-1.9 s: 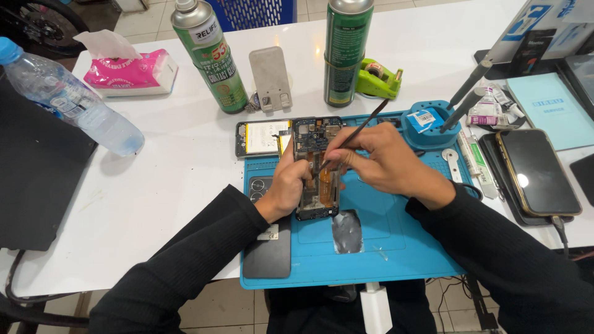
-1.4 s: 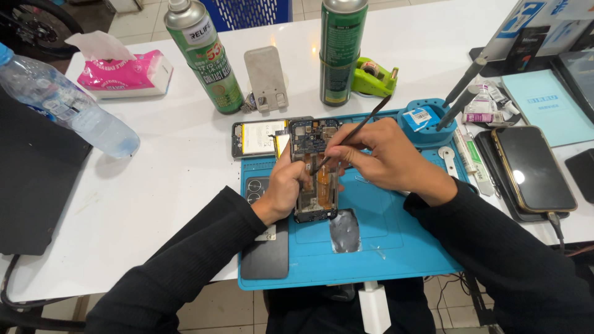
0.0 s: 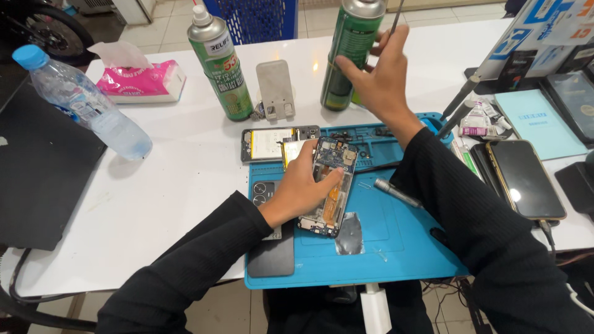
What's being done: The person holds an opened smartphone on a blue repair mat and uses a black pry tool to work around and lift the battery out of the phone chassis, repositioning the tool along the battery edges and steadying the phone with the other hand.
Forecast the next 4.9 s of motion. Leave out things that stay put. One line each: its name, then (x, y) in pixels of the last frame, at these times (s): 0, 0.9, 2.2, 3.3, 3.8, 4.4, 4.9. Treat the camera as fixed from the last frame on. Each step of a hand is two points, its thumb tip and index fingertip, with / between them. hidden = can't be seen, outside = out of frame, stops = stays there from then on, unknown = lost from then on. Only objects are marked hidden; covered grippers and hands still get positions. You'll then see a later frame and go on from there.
opened smartphone chassis: (328, 186) (327, 193) (327, 193) (327, 193) (331, 195) (323, 165) (324, 171)
dark metal pry tool: (394, 28) (380, 50) hidden hidden (398, 112) (384, 126) (380, 122)
green RELIFE spray can with white top band: (221, 67) (221, 67) (580, 71) (583, 87) (559, 97) stops
left hand: (339, 173)/(321, 143) (239, 81)/(174, 60) (327, 169)/(318, 151) (331, 168)/(311, 170) (340, 201)/(304, 193) (317, 155)/(334, 149) (321, 169)/(341, 163)
right hand: (330, 48)/(375, 32) (335, 66)/(377, 38) (550, 88)/outside (586, 72)/outside (396, 111)/(378, 135) (361, 137)/(358, 142) (361, 130)/(357, 138)

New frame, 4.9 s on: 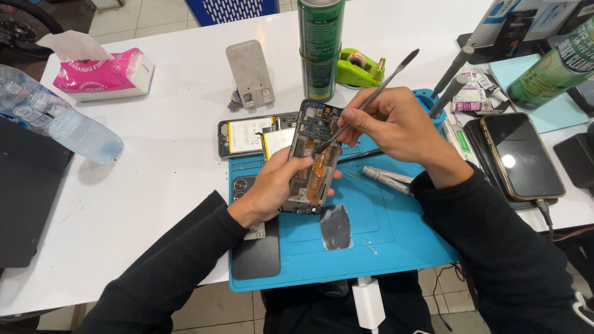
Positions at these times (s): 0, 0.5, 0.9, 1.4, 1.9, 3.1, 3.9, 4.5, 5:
dark metal pry tool: (368, 102) (364, 104) (368, 104) (361, 108) (364, 108) (352, 119) (343, 131) (341, 137) (334, 145)
left hand: (308, 156)/(329, 148) (304, 155)/(330, 148) (305, 155)/(331, 149) (302, 144)/(332, 151) (306, 155)/(333, 141) (311, 161)/(334, 153) (309, 160)/(330, 152) (310, 160)/(331, 156) (304, 158)/(324, 152)
right hand: (347, 113)/(343, 121) (344, 114)/(339, 123) (347, 114)/(341, 124) (340, 123)/(335, 132) (342, 120)/(337, 130) (333, 136)/(332, 144) (326, 145)/(326, 155) (323, 155)/(323, 163) (317, 164)/(320, 170)

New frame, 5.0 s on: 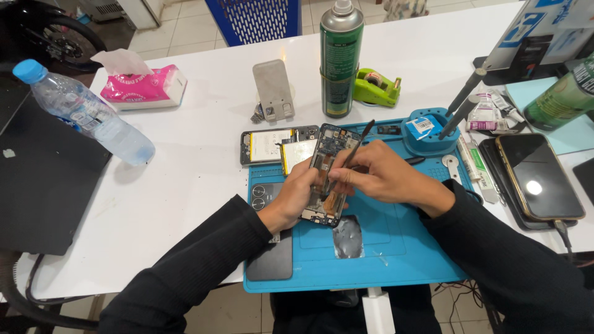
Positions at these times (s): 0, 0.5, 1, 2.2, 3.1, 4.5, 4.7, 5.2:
opened smartphone chassis: (329, 175) (324, 167) (326, 166) (328, 165) (330, 164) (311, 155) stops
dark metal pry tool: (349, 159) (351, 151) (354, 148) (347, 152) (350, 149) (362, 148) (359, 152) (354, 153)
left hand: (320, 170)/(340, 166) (317, 176)/(328, 163) (317, 173)/(329, 163) (320, 171)/(331, 160) (322, 170)/(333, 160) (312, 171)/(321, 137) (312, 175)/(325, 144) (310, 175)/(319, 146)

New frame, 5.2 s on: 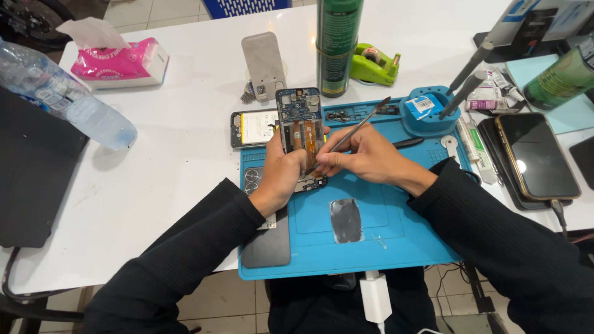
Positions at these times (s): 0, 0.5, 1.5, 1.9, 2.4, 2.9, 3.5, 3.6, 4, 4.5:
dark metal pry tool: (349, 135) (346, 132) (357, 131) (355, 131) (357, 129) (357, 127) (371, 113) (368, 112) (348, 132) (341, 139)
left hand: (303, 158)/(312, 127) (300, 158)/(309, 132) (303, 158)/(317, 127) (303, 157)/(319, 128) (303, 157)/(320, 129) (311, 154)/(323, 129) (321, 158)/(322, 129) (322, 159)/(321, 129) (323, 159)/(316, 130) (323, 168)/(316, 126)
right hand: (322, 158)/(321, 162) (319, 156)/(317, 160) (330, 161)/(328, 160) (328, 161)/(327, 160) (330, 157)/(327, 155) (334, 150)/(328, 146) (339, 130)/(337, 137) (341, 125)/(341, 139) (329, 144)/(332, 143) (327, 169)/(331, 158)

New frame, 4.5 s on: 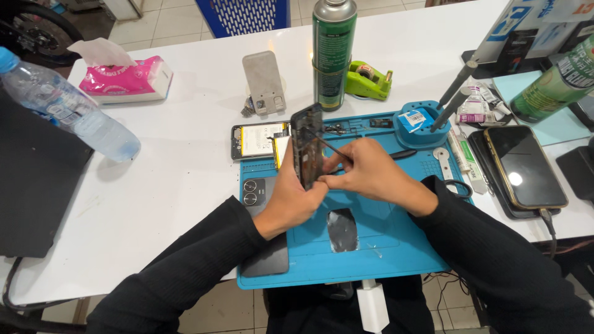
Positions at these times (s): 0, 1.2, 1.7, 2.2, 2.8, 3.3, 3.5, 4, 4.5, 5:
opened smartphone chassis: (307, 148) (283, 139) (289, 139) (286, 141) (290, 142) (289, 142) (288, 143) (291, 144) (284, 139) (282, 137)
dark metal pry tool: (338, 151) (330, 140) (352, 123) (329, 159) (332, 161) (332, 161) (331, 162) (331, 163) (331, 167) (328, 173)
left hand: (321, 180)/(314, 138) (309, 153)/(301, 122) (315, 152)/(309, 128) (288, 144)/(301, 125) (311, 149)/(304, 127) (309, 152)/(302, 127) (311, 154)/(304, 128) (314, 156)/(306, 132) (301, 147)/(296, 123) (302, 150)/(296, 121)
right hand: (325, 180)/(328, 170) (322, 168)/(328, 163) (341, 129)/(342, 145) (308, 169)/(323, 162) (323, 167)/(328, 161) (320, 167)/(323, 157) (319, 170)/(323, 160) (320, 172)/(324, 163) (313, 167)/(313, 152) (314, 162)/(316, 155)

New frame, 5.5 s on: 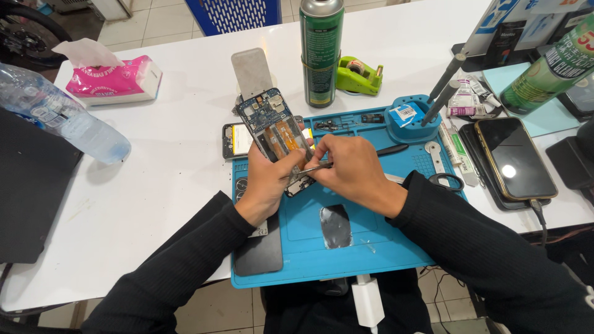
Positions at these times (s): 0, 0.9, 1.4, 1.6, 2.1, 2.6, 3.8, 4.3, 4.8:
dark metal pry tool: (326, 165) (351, 122) (368, 115) (366, 115) (352, 139) (325, 183) (324, 177) stops
left hand: (301, 151)/(295, 124) (303, 145)/(300, 128) (278, 137)/(307, 131) (278, 136)/(308, 131) (294, 136)/(296, 130) (291, 134)/(294, 128) (289, 133)/(296, 127) stops
right hand: (306, 171)/(321, 160) (325, 131)/(323, 129) (342, 119)/(336, 120) (339, 119)/(335, 120) (324, 138)/(319, 126) (312, 168)/(306, 151) (311, 162)/(305, 142) stops

